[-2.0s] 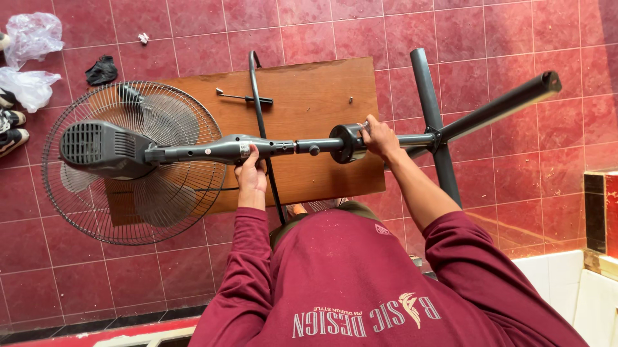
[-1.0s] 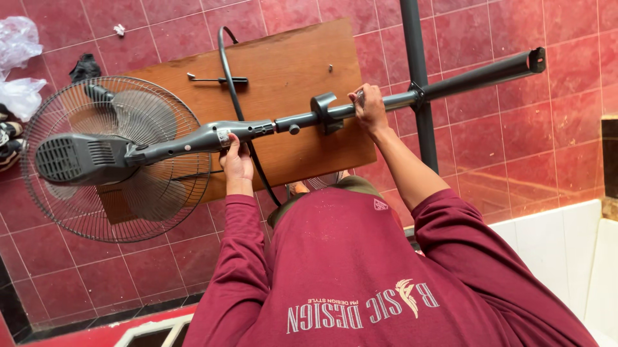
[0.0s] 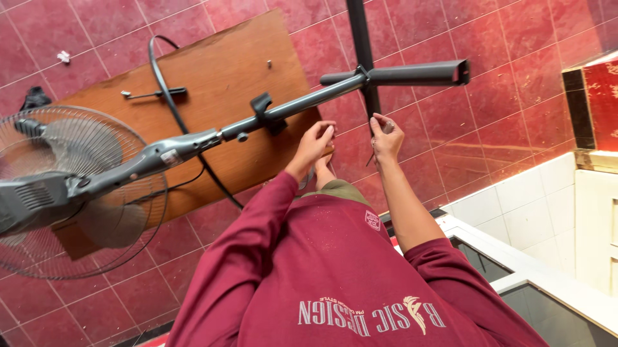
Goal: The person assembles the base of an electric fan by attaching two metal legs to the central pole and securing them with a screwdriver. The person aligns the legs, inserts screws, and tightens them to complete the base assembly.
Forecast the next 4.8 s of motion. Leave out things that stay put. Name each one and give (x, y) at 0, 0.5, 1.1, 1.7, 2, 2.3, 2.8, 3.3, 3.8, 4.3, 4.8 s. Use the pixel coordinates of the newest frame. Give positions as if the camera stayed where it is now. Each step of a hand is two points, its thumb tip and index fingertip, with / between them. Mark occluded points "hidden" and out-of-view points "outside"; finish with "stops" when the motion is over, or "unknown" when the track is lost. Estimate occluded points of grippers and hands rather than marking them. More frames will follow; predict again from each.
cross-shaped metal fan base: (367, 78) (364, 81) (366, 81) (368, 69) (370, 61) (376, 62) (370, 59) stops
screwdriver: (380, 141) (385, 130) (368, 151) (379, 134) (382, 125) (385, 107) (382, 101) (352, 121) (351, 113) stops
left hand: (331, 129)/(335, 126) (360, 96)/(360, 96) (367, 97)/(373, 103) (366, 100)/(365, 90) (358, 72)/(376, 60) (373, 74)/(389, 58) (355, 75)/(379, 56) (356, 73)/(377, 53) (353, 79)/(377, 55) (351, 78)/(373, 58) (359, 76)/(362, 66)
right hand: (372, 119)/(374, 116) (375, 111)/(377, 110) (361, 130)/(364, 127) (381, 109)/(385, 110) (383, 100)/(385, 103) (384, 84)/(392, 78) (380, 79)/(390, 77) (358, 98)/(357, 97) (360, 87)/(358, 87) stops

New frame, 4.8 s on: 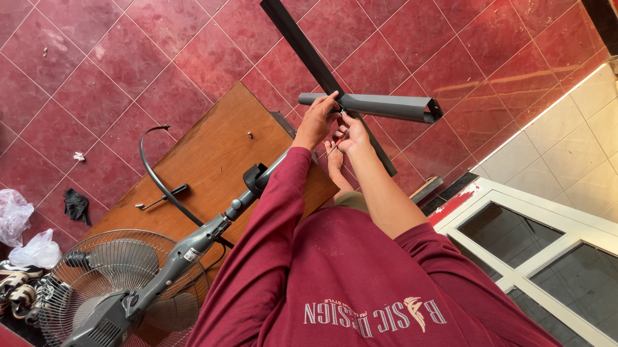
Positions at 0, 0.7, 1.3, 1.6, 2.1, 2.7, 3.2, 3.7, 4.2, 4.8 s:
screwdriver: (340, 140) (348, 144) (359, 140) (365, 138) (375, 134) stops
right hand: (345, 111)/(343, 111) (347, 114)/(348, 113) (350, 115)/(357, 97) (353, 115)/(356, 94) (352, 115)/(354, 95) (354, 115)/(353, 95) (354, 116)/(354, 97) (355, 115)/(354, 112) (355, 115)/(355, 110) (355, 114)/(354, 107)

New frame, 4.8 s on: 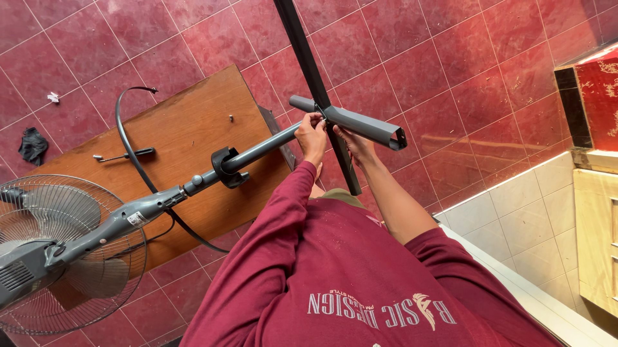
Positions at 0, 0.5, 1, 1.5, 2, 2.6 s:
left hand: (321, 120)/(320, 116) (321, 121)/(321, 116) (330, 124)/(321, 115) (343, 117)/(322, 117) (338, 105)/(316, 110) (323, 113)/(320, 112)
right hand: (335, 127)/(336, 120) (335, 128)/(335, 125) (334, 128)/(338, 106) (351, 125)/(331, 104) (350, 111)/(330, 97) (344, 93)/(332, 98)

